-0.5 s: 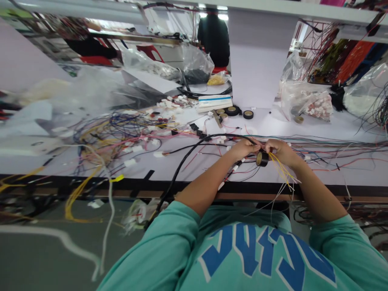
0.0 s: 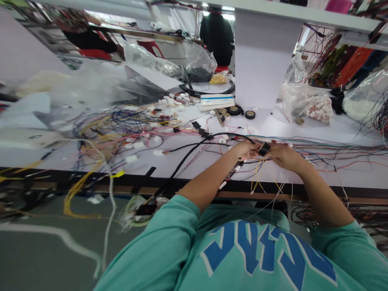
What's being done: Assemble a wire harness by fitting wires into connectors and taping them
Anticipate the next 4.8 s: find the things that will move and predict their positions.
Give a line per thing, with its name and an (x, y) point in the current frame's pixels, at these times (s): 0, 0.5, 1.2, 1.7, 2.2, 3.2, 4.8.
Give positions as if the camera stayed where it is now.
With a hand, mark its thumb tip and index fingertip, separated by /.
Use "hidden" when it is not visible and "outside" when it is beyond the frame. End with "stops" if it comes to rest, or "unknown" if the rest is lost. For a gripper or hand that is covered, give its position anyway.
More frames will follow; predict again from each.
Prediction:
black tape roll: (264, 150) (271, 151) (271, 148) hidden hidden hidden (291, 131)
black-taped multicolour wire harness: (252, 141) (255, 141) (257, 144) (257, 144) (252, 143) (253, 145) (241, 145)
left hand: (262, 146)/(261, 147) (266, 147)/(263, 149) (267, 150)/(267, 152) (264, 146)/(265, 153) (260, 145)/(260, 151) (257, 139)/(256, 145) (192, 147)/(189, 154)
right hand: (271, 154)/(267, 161) (265, 153)/(263, 154) (269, 149)/(263, 146) (268, 149)/(270, 154) (259, 156)/(260, 162) (281, 127)/(282, 119) (265, 139)/(261, 140)

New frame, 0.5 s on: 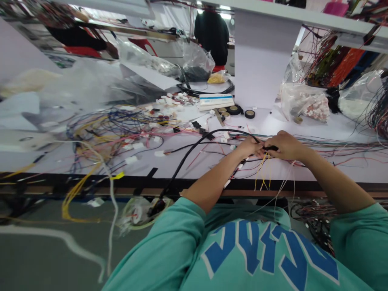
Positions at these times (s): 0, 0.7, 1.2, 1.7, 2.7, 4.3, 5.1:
black tape roll: (272, 149) (272, 147) hidden hidden hidden (290, 129) (290, 129)
black-taped multicolour wire harness: (256, 140) (258, 143) (257, 143) (252, 142) (253, 144) (242, 145) (237, 149)
left hand: (266, 146)/(264, 148) (267, 149)/(268, 151) (264, 145)/(266, 152) (260, 144)/(261, 150) (258, 138)/(257, 144) (193, 147)/(191, 153) (226, 150)/(230, 145)
right hand: (266, 152)/(264, 153) (269, 147)/(264, 144) (268, 147)/(271, 152) (261, 154)/(261, 160) (280, 126)/(281, 118) (265, 138)/(261, 139) (261, 154)/(253, 153)

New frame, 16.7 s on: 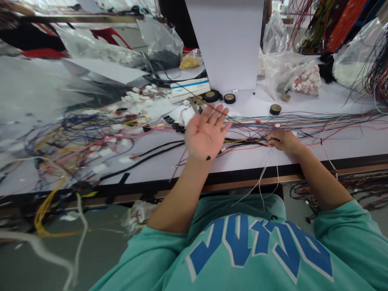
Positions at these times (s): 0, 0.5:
left hand: (202, 110)/(220, 110) (259, 138)/(261, 141)

